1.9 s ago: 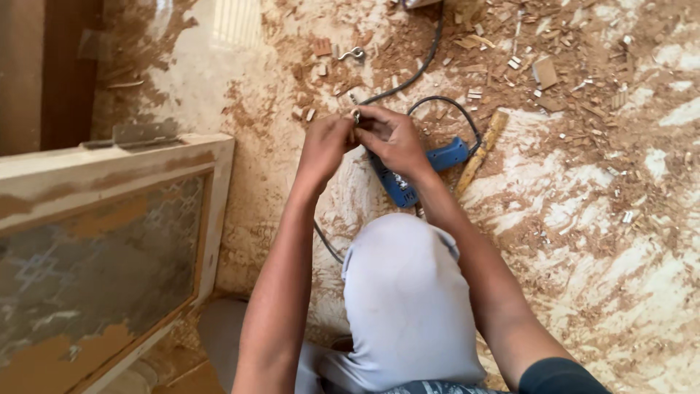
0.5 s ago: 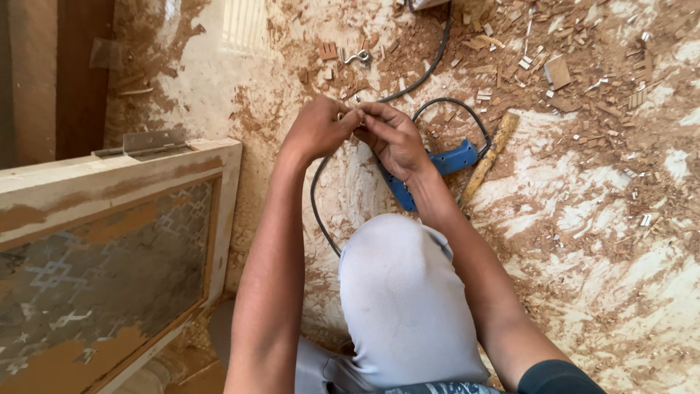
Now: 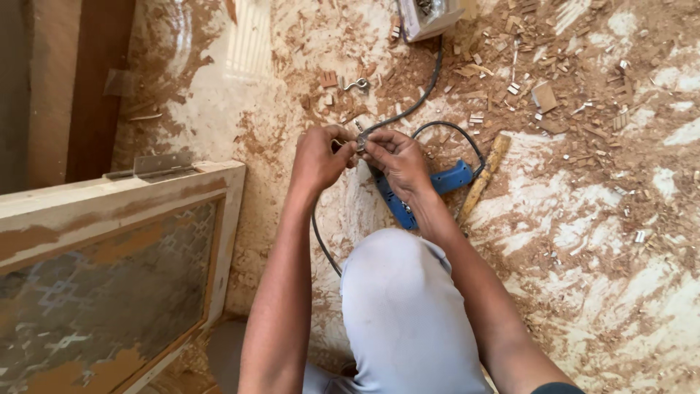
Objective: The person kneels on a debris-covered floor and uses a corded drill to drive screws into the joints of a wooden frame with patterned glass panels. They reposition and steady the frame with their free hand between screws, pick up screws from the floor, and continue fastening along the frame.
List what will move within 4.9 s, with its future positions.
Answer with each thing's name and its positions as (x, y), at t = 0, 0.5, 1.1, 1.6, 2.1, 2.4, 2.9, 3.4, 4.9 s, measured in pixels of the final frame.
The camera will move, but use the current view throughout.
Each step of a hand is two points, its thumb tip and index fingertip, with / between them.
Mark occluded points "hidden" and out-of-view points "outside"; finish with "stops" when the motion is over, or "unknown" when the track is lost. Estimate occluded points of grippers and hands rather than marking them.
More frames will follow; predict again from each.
metal hook latch with mounting plate: (359, 144) (363, 132) (365, 126) (369, 128) (376, 132) (376, 129) (411, 19) outside hidden
left hand: (354, 145)/(353, 144) (358, 142)/(359, 140) (365, 147)/(366, 142) (366, 142)/(357, 122) (373, 145)/(363, 129) (370, 145)/(362, 128) (336, 121)/(329, 118) (301, 265)/(298, 261) unknown
right hand: (369, 143)/(367, 135) (378, 136)/(368, 124) (378, 137)/(368, 115) (380, 135)/(374, 119) (384, 136)/(378, 117) (385, 132)/(378, 117) outside outside outside

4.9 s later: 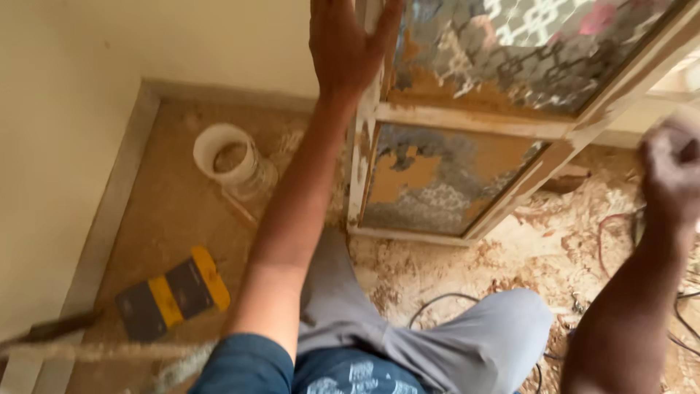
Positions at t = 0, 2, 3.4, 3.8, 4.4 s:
wooden frame with patterned glass panels: hidden (425, 185) (194, 43) (199, 32) (253, 159)
right hand: (638, 149)/(643, 144) (516, 209)/(551, 195) outside outside (522, 383)/(536, 392)

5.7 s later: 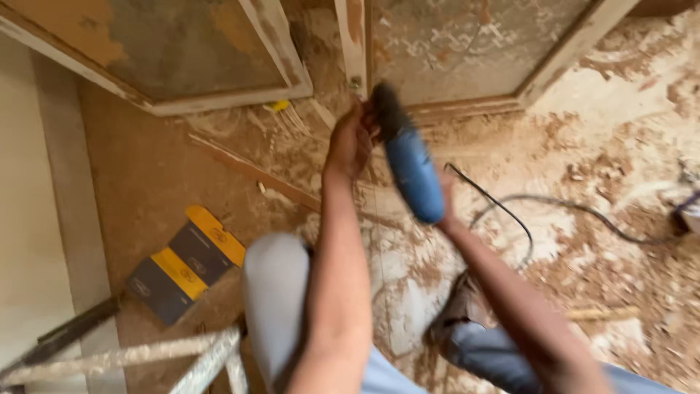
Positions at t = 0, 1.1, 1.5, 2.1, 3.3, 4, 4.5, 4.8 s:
blue corded drill: (411, 164) (390, 166) (370, 166) (364, 161) (359, 165) (366, 174) (365, 164) (363, 165)
left hand: (358, 90)/(381, 84) (364, 104)/(365, 89) (359, 103)/(356, 105) (381, 165)/(336, 121) (382, 153)/(354, 143) (351, 85)/(346, 113) (371, 108)/(356, 104) (367, 110)/(351, 105)
right hand: (426, 166)/(423, 176) (372, 180)/(383, 168) (352, 191)/(364, 176) (344, 199)/(348, 180) (335, 186)/(351, 171) (357, 190)/(374, 170) (351, 178)/(371, 158) (350, 181)/(368, 160)

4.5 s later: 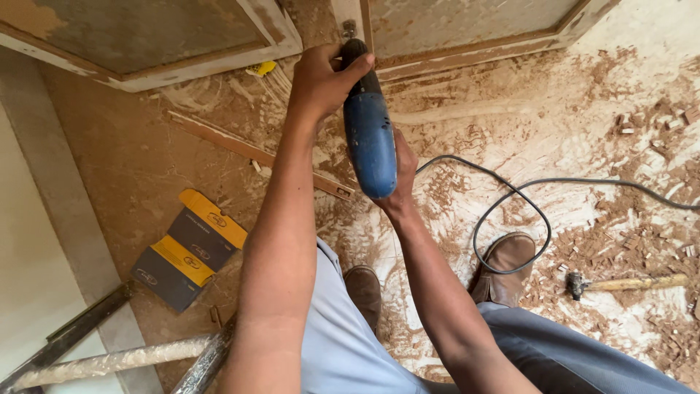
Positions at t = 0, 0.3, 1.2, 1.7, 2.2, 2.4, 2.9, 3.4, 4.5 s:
blue corded drill: (369, 131) (366, 132) (369, 130) (371, 134) (381, 146) (446, 158) (516, 186) (518, 176) (518, 176)
left hand: (372, 61)/(355, 57) (368, 64)/(349, 59) (386, 110)/(349, 129) (385, 121)/(344, 135) (344, 66)/(322, 80) (341, 40)/(328, 27) (339, 35)/(336, 29) unknown
right hand: (353, 148)/(375, 123) (352, 152)/(373, 126) (337, 154)/(340, 143) (336, 154)/(342, 138) (357, 171)/(366, 151) (424, 172)/(441, 154) (515, 196)/(543, 171) (399, 153)/(392, 146) (406, 160)/(399, 154)

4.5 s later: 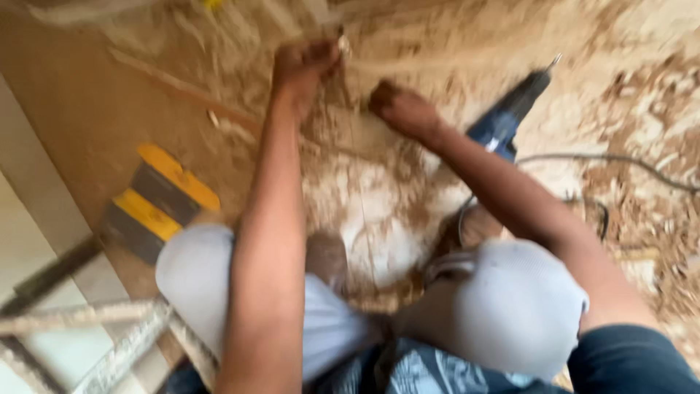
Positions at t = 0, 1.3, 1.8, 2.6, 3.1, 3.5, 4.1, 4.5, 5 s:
blue corded drill: (501, 126) (501, 126) (501, 126) (477, 134) outside hidden hidden hidden hidden
metal hook latch with mounting plate: (342, 46) (442, 82) (557, 103) hidden hidden hidden hidden hidden hidden
left hand: (341, 52)/(341, 44) (447, 80)/(452, 71) (566, 88)/(571, 80) (496, 147)/(460, 107) outside/(569, 121) unknown
right hand: (383, 112)/(376, 106) (448, 75)/(427, 67) (577, 104)/(546, 109) unknown

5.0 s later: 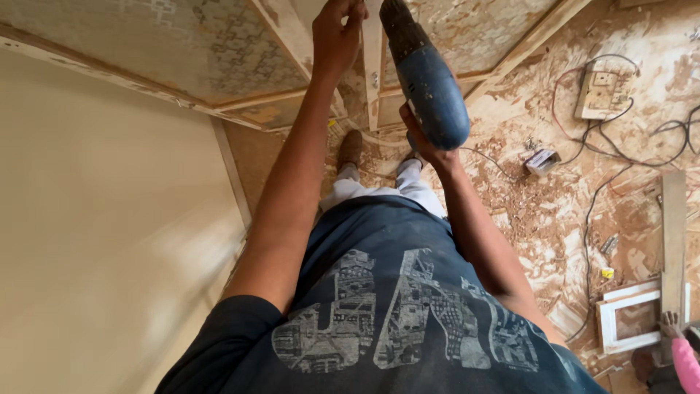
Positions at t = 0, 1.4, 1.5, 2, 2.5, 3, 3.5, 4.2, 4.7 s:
left hand: (361, 3)/outside (371, 0)/(370, 9) outside/(370, 10) outside/(370, 10) outside/(373, 9) outside/(370, 10) outside/(376, 8) outside outside
right hand: (403, 114)/(412, 99) (393, 111)/(397, 93) (394, 110)/(397, 94) (397, 110)/(399, 95) (401, 106)/(402, 91) (395, 101)/(394, 90) (393, 92)/(383, 94) (399, 96)/(390, 86) (391, 105)/(385, 100)

